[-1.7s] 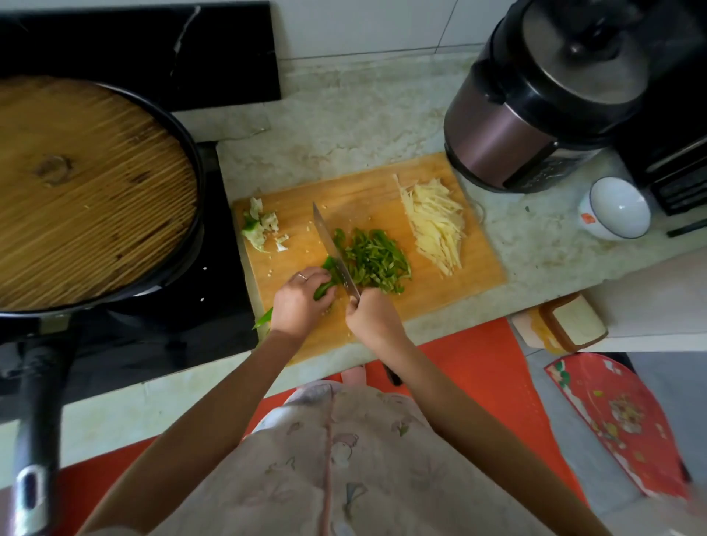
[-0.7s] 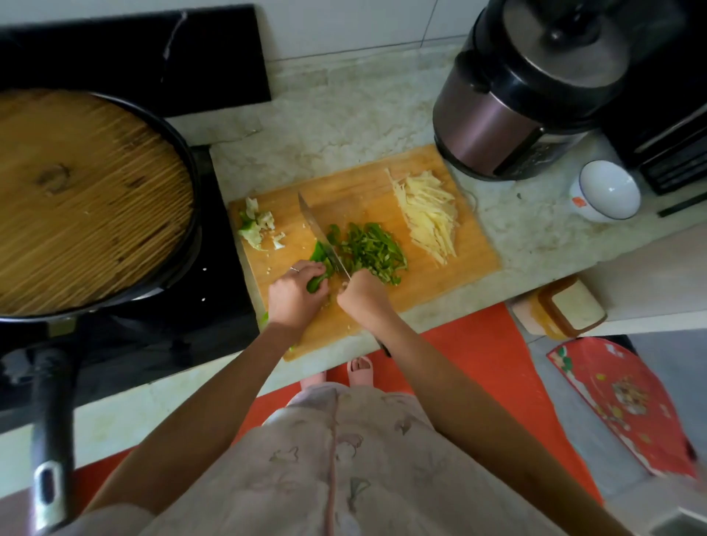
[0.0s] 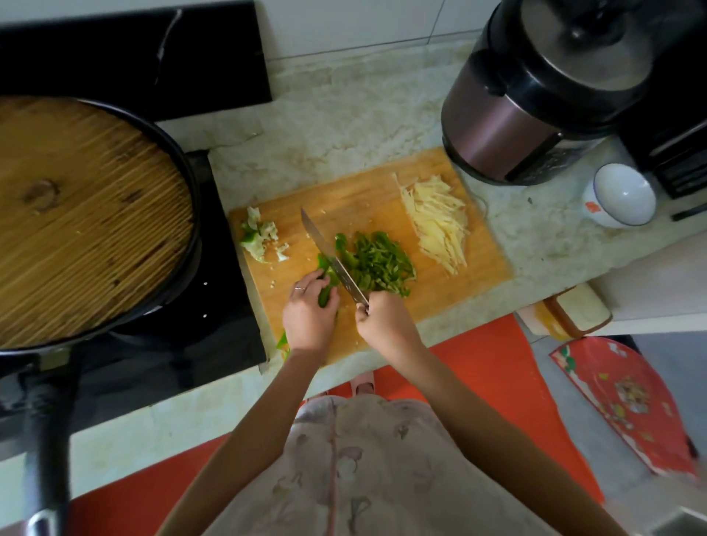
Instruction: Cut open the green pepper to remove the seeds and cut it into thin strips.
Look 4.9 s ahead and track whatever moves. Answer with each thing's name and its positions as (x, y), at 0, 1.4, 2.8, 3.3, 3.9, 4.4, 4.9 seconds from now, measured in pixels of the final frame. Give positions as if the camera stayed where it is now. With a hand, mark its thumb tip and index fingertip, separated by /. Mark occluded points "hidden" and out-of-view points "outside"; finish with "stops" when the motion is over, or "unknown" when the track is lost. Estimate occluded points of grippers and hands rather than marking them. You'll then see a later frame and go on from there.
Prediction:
kitchen knife with black handle: (335, 263) (323, 260) (329, 236) (329, 259) (335, 264) (339, 253) (333, 262)
left hand: (331, 292)/(328, 283) (332, 310)/(329, 283) (339, 297)/(332, 277) stops
right hand: (361, 305)/(362, 315) (338, 288)/(340, 284) (345, 265)/(347, 271) (347, 292)/(352, 297) (361, 302)/(364, 306) (365, 292)/(368, 298) (353, 300)/(356, 301)

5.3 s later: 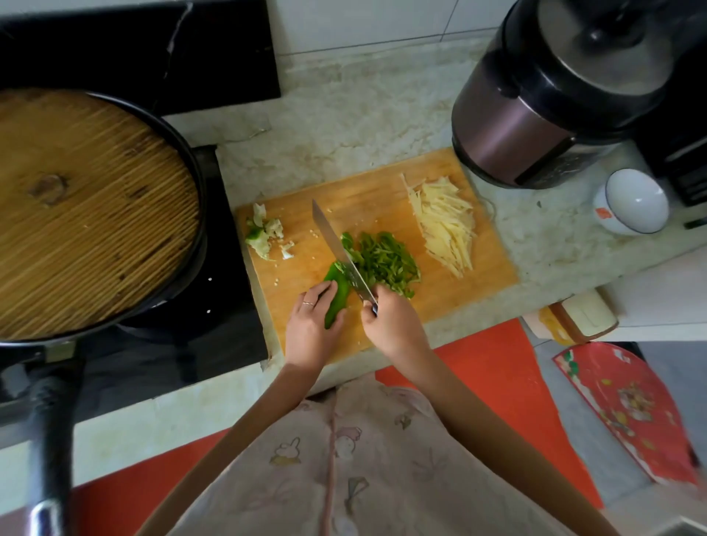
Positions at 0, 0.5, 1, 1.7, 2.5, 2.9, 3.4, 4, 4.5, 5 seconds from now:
kitchen knife with black handle: (344, 257) (335, 262) (349, 245) (340, 266) (348, 269) (333, 278) (331, 257) (347, 261) (345, 276) (360, 257)
right hand: (368, 299)/(370, 306) (354, 301)/(356, 301) (365, 282)/(363, 283) (360, 302)/(365, 302) (373, 311)/(379, 315) (361, 315)/(362, 297) (349, 291)/(351, 284) (374, 300)/(377, 305) (379, 318)/(376, 309) (379, 299)/(376, 296)

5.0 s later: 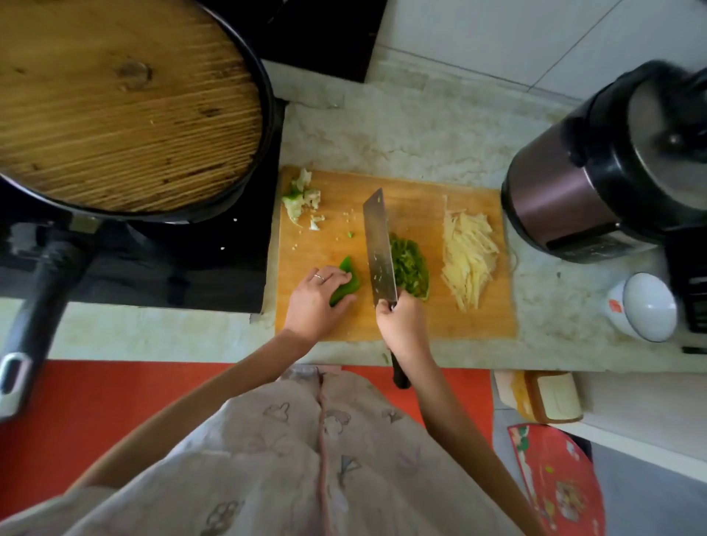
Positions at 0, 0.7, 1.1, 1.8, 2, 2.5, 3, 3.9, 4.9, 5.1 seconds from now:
kitchen knife with black handle: (381, 256) (351, 255) (354, 248) (359, 280) (352, 247) (356, 267) (357, 248) (372, 256) (350, 278) (349, 274)
left hand: (350, 299)/(344, 280) (349, 304)/(342, 288) (342, 305)/(343, 288) (346, 305)/(347, 285) (343, 301)/(345, 287) (348, 304)/(345, 288) (343, 305)/(344, 291) (341, 306)/(349, 279) (343, 302)/(343, 291) (341, 302)/(340, 296)
right hand: (384, 301)/(381, 298) (361, 305)/(362, 298) (360, 293)/(365, 287) (370, 316)/(372, 320) (360, 285)/(361, 291) (367, 306)/(369, 313) (364, 288)/(364, 291) (379, 292)/(377, 301) (363, 312)/(368, 307) (360, 313)/(367, 300)

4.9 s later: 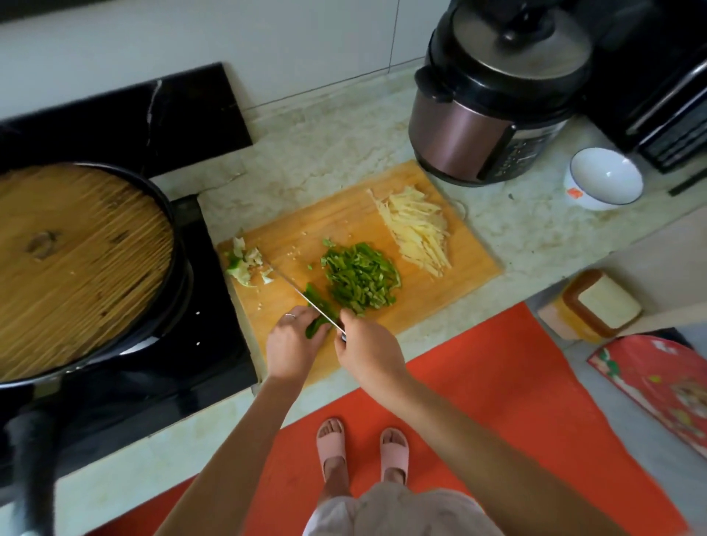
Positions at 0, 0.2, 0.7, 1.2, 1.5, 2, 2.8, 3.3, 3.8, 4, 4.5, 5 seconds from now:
kitchen knife with black handle: (309, 302) (307, 299) (312, 295) (302, 276) (302, 275) (310, 294) (303, 289) (313, 284) (305, 296) (306, 290) (314, 288) (300, 308)
green pepper: (317, 312) (316, 313) (318, 313) (313, 311) (315, 307) (319, 312) (314, 320) (318, 313) (315, 322) (313, 319) (317, 317) (311, 329)
left hand: (323, 327)/(318, 317) (321, 328)/(317, 323) (324, 329)/(317, 321) (318, 335)/(316, 326) (321, 331)/(318, 321) (320, 328)/(317, 319) (310, 335)/(314, 335) (318, 340)/(318, 323) (313, 338)/(316, 332) (309, 339)/(314, 332) (319, 332)/(317, 321) (319, 337)/(312, 339)
right hand: (336, 326)/(341, 319) (334, 328)/(336, 313) (337, 328)/(340, 317) (328, 312)/(328, 310) (329, 307)/(332, 304) (335, 328)/(338, 326) (330, 333)/(335, 321) (333, 323)/(338, 326) (327, 334)/(334, 323) (319, 322)/(325, 315) (341, 328)/(343, 329) (341, 347)/(337, 321)

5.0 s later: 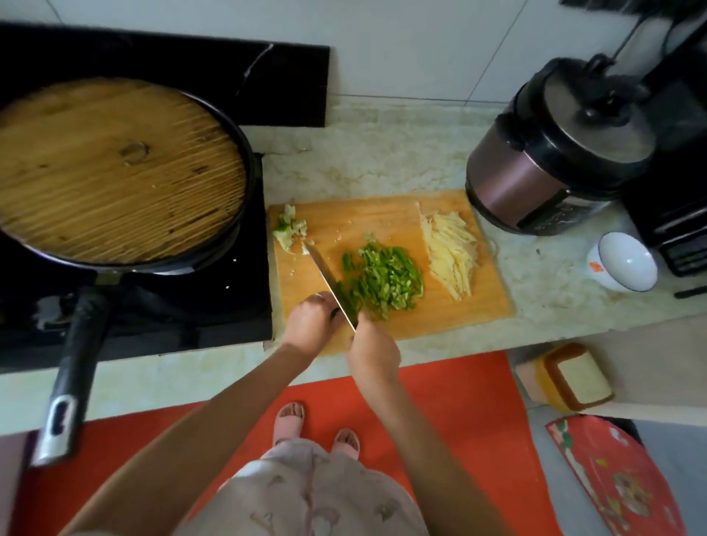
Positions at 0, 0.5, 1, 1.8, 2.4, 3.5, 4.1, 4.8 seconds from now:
kitchen knife with black handle: (334, 287) (336, 271) (345, 298) (337, 275) (352, 280) (355, 282) (347, 300) (361, 270)
green pepper: (336, 309) (336, 294) (334, 303) (335, 298) (330, 302) (335, 309) stops
left hand: (340, 318)/(335, 318) (333, 313)/(330, 316) (332, 314)/(334, 313) (334, 315)/(336, 314) (336, 313)/(336, 320) (346, 332)/(337, 322) (337, 331)/(339, 321) (333, 325)/(339, 324)
right hand: (361, 333)/(362, 309) (341, 294)/(347, 287) (363, 340)/(363, 342) (344, 316)/(346, 312) (369, 319)/(364, 320) (363, 327)/(360, 325) (367, 342)/(364, 341) (373, 310)/(373, 314)

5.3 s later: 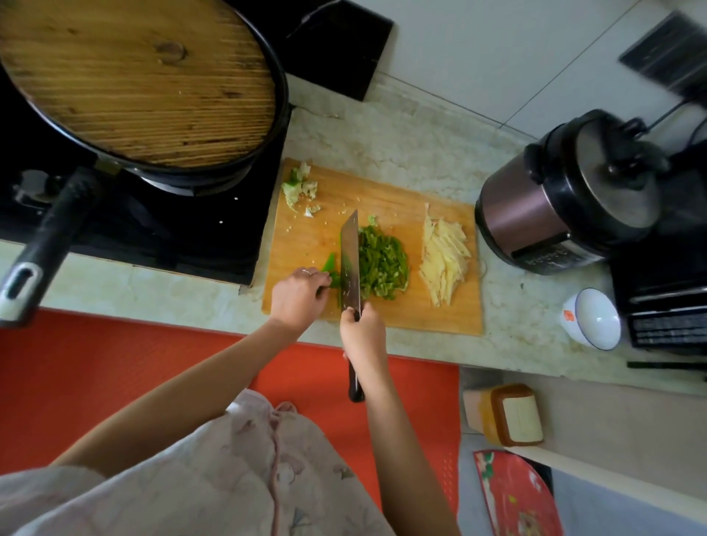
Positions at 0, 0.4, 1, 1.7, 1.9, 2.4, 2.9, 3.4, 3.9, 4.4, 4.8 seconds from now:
kitchen knife with black handle: (350, 269) (344, 262) (342, 265) (334, 270) (335, 269) (339, 240) (354, 262) (337, 276) (336, 256) (338, 250) (339, 248)
left hand: (320, 293)/(325, 285) (319, 287)/(325, 286) (319, 291)/(324, 284) (318, 287)/(321, 284) (318, 290)/(324, 285) (317, 286)/(319, 293) (320, 292)/(318, 283) (314, 289)/(318, 288) (316, 277)/(316, 286) (308, 283)/(310, 293) (321, 282)/(325, 259)
right hand: (348, 308)/(345, 314) (335, 301)/(333, 303) (342, 312)/(340, 316) (341, 315)/(340, 318) (342, 317)/(340, 321) (338, 278)/(338, 280) (352, 305)/(352, 310) (337, 315)/(341, 313) (330, 298)/(327, 305) (330, 289)/(331, 296) (331, 287)/(331, 294)

